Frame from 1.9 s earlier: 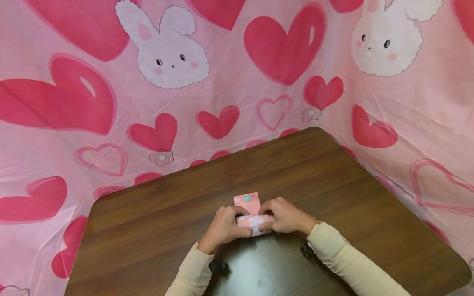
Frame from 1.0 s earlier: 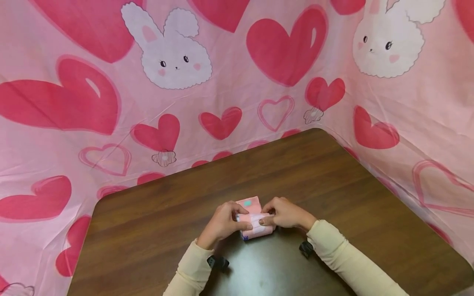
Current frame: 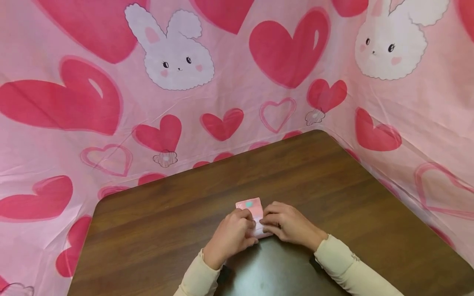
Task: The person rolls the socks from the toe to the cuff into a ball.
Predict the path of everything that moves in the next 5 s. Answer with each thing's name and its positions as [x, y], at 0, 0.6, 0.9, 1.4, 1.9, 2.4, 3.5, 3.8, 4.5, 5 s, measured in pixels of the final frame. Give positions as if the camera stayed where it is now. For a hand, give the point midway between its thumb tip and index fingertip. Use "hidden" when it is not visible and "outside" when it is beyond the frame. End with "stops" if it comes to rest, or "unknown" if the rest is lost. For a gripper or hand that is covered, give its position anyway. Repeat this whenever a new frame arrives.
left hand: [254, 238] [254, 236] [252, 232] [250, 231] [255, 232] [255, 233] [253, 228] [253, 217] [252, 211] [255, 224]

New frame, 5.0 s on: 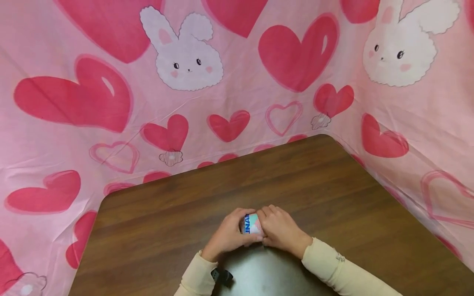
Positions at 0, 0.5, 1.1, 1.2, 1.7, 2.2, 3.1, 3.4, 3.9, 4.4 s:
pair of pink socks: [254, 224] [257, 226] [259, 220] [259, 216] [255, 211] [256, 207] [257, 202] [260, 199] [263, 197] [269, 194]
left hand: [260, 225] [259, 230] [259, 224] [259, 221] [254, 214] [253, 210] [250, 202] [251, 206] [250, 205] [256, 206]
right hand: [260, 230] [259, 231] [263, 212] [263, 208] [261, 200] [257, 208] [258, 202] [259, 201] [264, 200] [269, 196]

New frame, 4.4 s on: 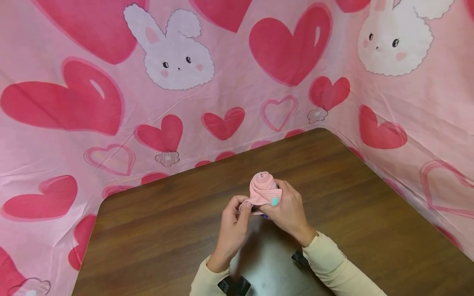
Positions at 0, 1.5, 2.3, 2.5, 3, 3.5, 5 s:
pair of pink socks: [264, 192] [254, 207] [255, 220] [256, 223] [254, 225] [254, 227] [264, 199]
left hand: [252, 205] [244, 188] [247, 196] [250, 202] [252, 210] [256, 214] [249, 196]
right hand: [265, 194] [256, 216] [260, 232] [260, 234] [257, 229] [252, 230] [269, 199]

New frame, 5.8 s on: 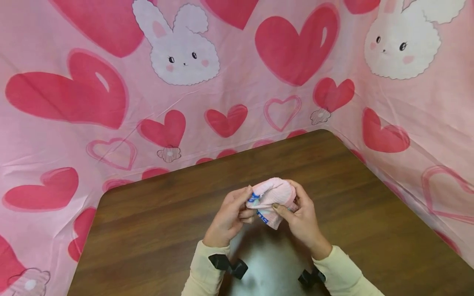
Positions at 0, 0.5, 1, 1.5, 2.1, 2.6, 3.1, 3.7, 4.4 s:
pair of pink socks: [272, 200] [272, 199] [281, 192] [278, 187] [279, 187] [273, 186] [255, 188] [251, 188] [251, 183]
left hand: [254, 196] [251, 194] [274, 213] [275, 206] [261, 193] [273, 189] [254, 183] [249, 187] [250, 182]
right hand: [278, 196] [279, 195] [291, 189] [286, 181] [287, 186] [290, 190] [268, 197] [265, 198] [258, 206]

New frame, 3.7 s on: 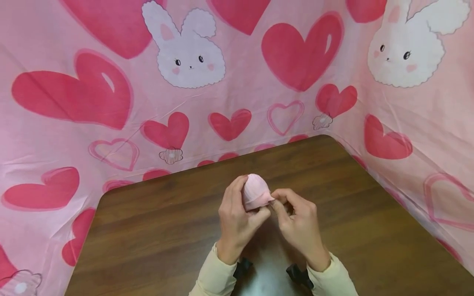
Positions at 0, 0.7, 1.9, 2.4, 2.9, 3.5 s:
pair of pink socks: [256, 192] [256, 187] [265, 190] [260, 192] [257, 195] [256, 202]
left hand: [255, 191] [256, 186] [248, 190] [246, 190] [244, 195] [244, 202]
right hand: [271, 202] [264, 210] [282, 188] [273, 190] [267, 193] [265, 199]

